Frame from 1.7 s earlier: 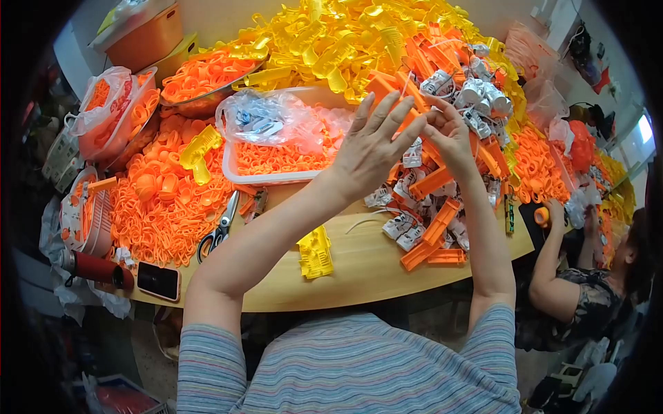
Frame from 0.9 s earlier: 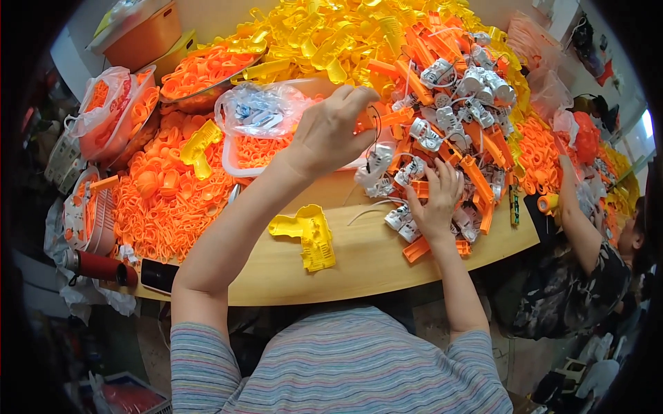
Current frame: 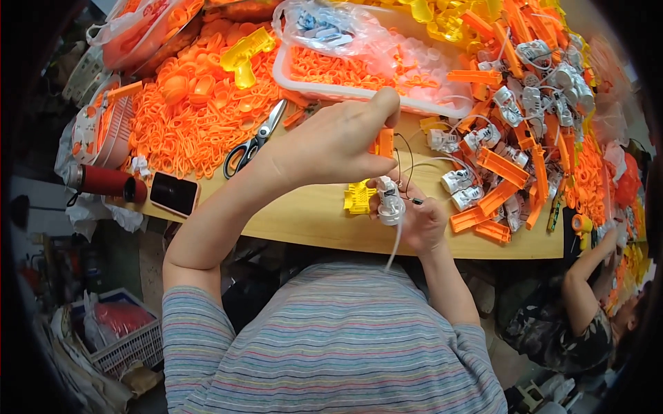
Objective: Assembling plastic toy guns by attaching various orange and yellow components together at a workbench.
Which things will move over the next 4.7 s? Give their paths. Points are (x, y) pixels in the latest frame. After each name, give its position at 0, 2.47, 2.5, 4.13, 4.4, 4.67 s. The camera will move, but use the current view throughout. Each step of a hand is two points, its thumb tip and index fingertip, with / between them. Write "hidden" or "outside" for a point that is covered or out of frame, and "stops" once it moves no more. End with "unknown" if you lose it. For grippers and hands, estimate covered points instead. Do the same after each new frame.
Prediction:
white motor mechanism with tube: (390, 202) (402, 215) (402, 216) (386, 158) (384, 155) (388, 184)
orange battery holder: (384, 143) (298, 217) (297, 216) hidden hidden (287, 207)
left hand: (386, 161)/(385, 120) (367, 211)/(364, 205) (364, 210)/(362, 203) (355, 183)/(354, 178) stops
right hand: (417, 200)/(383, 170) (393, 199)/(394, 188) (394, 200)/(393, 188) (380, 162)/(388, 142) (376, 157)/(379, 140) (382, 186)/(390, 163)

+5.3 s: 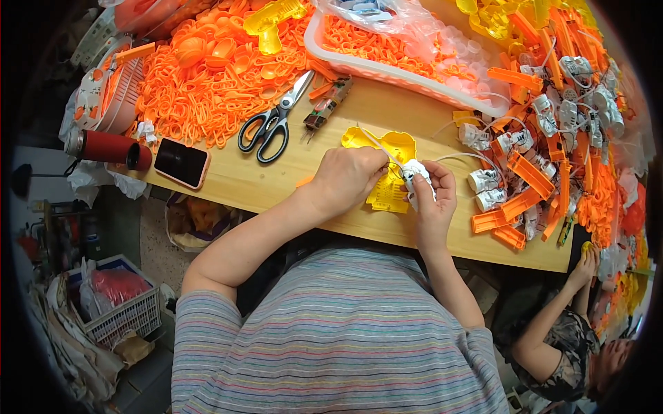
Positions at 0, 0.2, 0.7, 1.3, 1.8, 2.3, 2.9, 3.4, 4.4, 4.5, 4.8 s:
yellow toy gun shell half: (391, 174) (391, 174) (391, 174) (388, 176) (409, 170) (390, 206) (366, 207) (414, 179) (415, 176) stops
white motor mechanism with tube: (417, 180) (417, 179) (418, 173) (377, 132) (380, 121) (412, 142) (394, 146) (403, 150) (405, 154) (406, 156) (396, 162)
orange battery holder: (306, 182) (305, 183) (302, 190) (289, 194) (342, 210) (334, 214) (320, 202) hidden hidden hidden (369, 179)
left hand: (380, 172)/(380, 166) (380, 175)/(381, 168) (385, 181)/(402, 157) (386, 149)/(380, 121) (392, 139)/(385, 116) (405, 154)/(415, 127) (382, 157)/(392, 130) (401, 166)/(405, 126) (405, 173)/(407, 139) (404, 174)/(406, 139) (399, 179)/(400, 140)
right hand: (418, 175)/(422, 163) (418, 175)/(422, 162) (406, 171)/(429, 149) (379, 217)/(413, 166) (394, 176)/(439, 153) (408, 178)/(417, 139) (366, 176)/(389, 137) (404, 172)/(437, 137) (397, 185)/(423, 135) (394, 185)/(422, 137) (382, 195)/(420, 141)

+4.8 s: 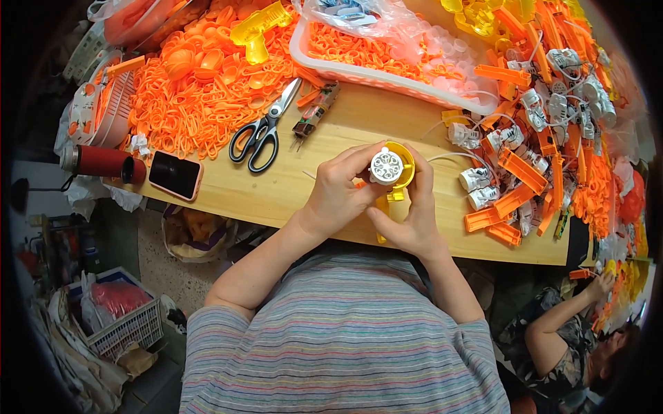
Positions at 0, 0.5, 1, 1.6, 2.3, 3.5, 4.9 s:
yellow toy gun shell half: (399, 178) (403, 190) (359, 167) (378, 174) (360, 156) (353, 164) (370, 167)
white motor mechanism with tube: (385, 167) (401, 173) (404, 179) (392, 170) stops
orange battery holder: (358, 185) (365, 185) (302, 177) (303, 167) (303, 167) (303, 167) (300, 174)
left hand: (389, 183)/(388, 144) (389, 183)/(392, 146) (386, 180)/(406, 148) (380, 170)/(375, 164) (370, 196)/(378, 182) (380, 208)/(376, 207) (369, 163)/(364, 159)
right hand: (373, 200)/(408, 144) (379, 174)/(409, 150) (398, 183)/(417, 157) (392, 181)/(395, 172) (387, 180)/(394, 172) (384, 178)/(395, 168) (388, 178)/(400, 169)

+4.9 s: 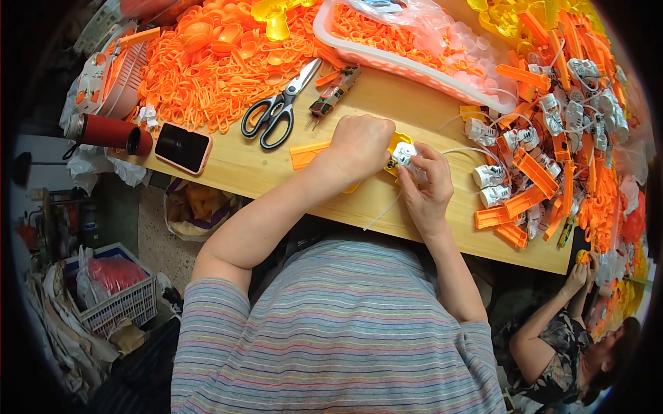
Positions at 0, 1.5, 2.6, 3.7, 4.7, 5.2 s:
yellow toy gun shell half: (385, 153) (381, 160) (396, 152) (405, 149) (398, 133) (384, 125)
white motor mechanism with tube: (406, 156) (409, 157) (411, 156) (415, 158) (411, 141) (412, 136)
orange battery holder: (313, 154) (368, 153) (376, 142) (384, 143) (373, 153) (385, 137)
left hand: (384, 149)/(379, 145) (382, 146)/(384, 130) (380, 146)/(379, 122) (379, 151)/(382, 128) (377, 154)/(379, 126) (404, 42)/(402, 39)

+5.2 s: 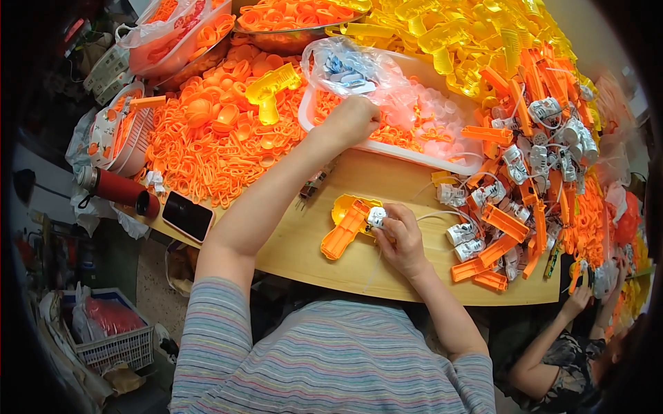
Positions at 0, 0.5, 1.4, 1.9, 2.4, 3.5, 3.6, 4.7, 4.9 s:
yellow toy gun shell half: (350, 213) (350, 213) (350, 213) (350, 213) (350, 213) (363, 228) (362, 228) (354, 202) (354, 202)
white motor mechanism with tube: (378, 217) (378, 217) (378, 217) (378, 217) (378, 217) (391, 209) (391, 208) (385, 194) (385, 194)
orange battery holder: (345, 230) (345, 230) (345, 230) (345, 230) (345, 230) (369, 236) (369, 236) (351, 220) (351, 220)
small orange ring trigger: hidden hidden (372, 233) (367, 236) (367, 236) (384, 239) (384, 239) (370, 220) (370, 220)
dark battery tester with probes: (315, 182) (315, 182) (315, 182) (315, 182) (330, 171) (358, 163) (357, 163) (322, 168) (318, 183)
left hand: (379, 121)/(377, 118) (366, 123)/(367, 122) (363, 240)/(365, 234) (365, 226)/(362, 221) (326, 182)/(312, 172) (381, 171)/(357, 150) (381, 172)/(356, 151) (328, 179)/(312, 170) (290, 185)/(278, 170)
right hand: (378, 229)/(387, 221) (377, 228)/(386, 220) (382, 221)/(392, 213) (382, 221)/(392, 212) (391, 219)/(390, 204) (380, 239)/(387, 239) stops

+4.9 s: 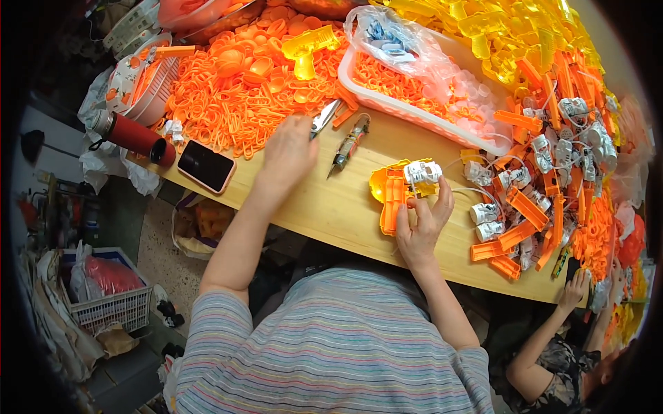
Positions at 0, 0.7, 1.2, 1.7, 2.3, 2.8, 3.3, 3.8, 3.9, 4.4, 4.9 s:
black-handled scissors: (308, 132) (288, 135) (328, 219) (351, 255) (292, 186) (312, 150) (313, 139) (305, 139) stops
small translucent round cap: hidden hidden hidden hidden hidden hidden hidden (449, 84) (447, 73) (449, 155) (424, 201)
left hand: (319, 141)/(308, 125) (279, 156)/(275, 135) (323, 241)/(336, 205) (340, 279)/(349, 255) (289, 216)/(293, 189) (309, 164)/(309, 142) (306, 157)/(306, 128) (313, 155)/(310, 136) (339, 168)/(342, 148) (377, 218)/(387, 210) (399, 214)/(411, 205)
right hand: (405, 205)/(412, 205) (398, 215)/(413, 210) (394, 236)/(401, 237) (395, 237)/(401, 239) (394, 252)/(405, 257) (420, 183)/(428, 181) (431, 103)/(431, 99) (436, 86)/(444, 89) (440, 77)/(449, 82) (447, 161)/(449, 163) (437, 206)/(431, 200)

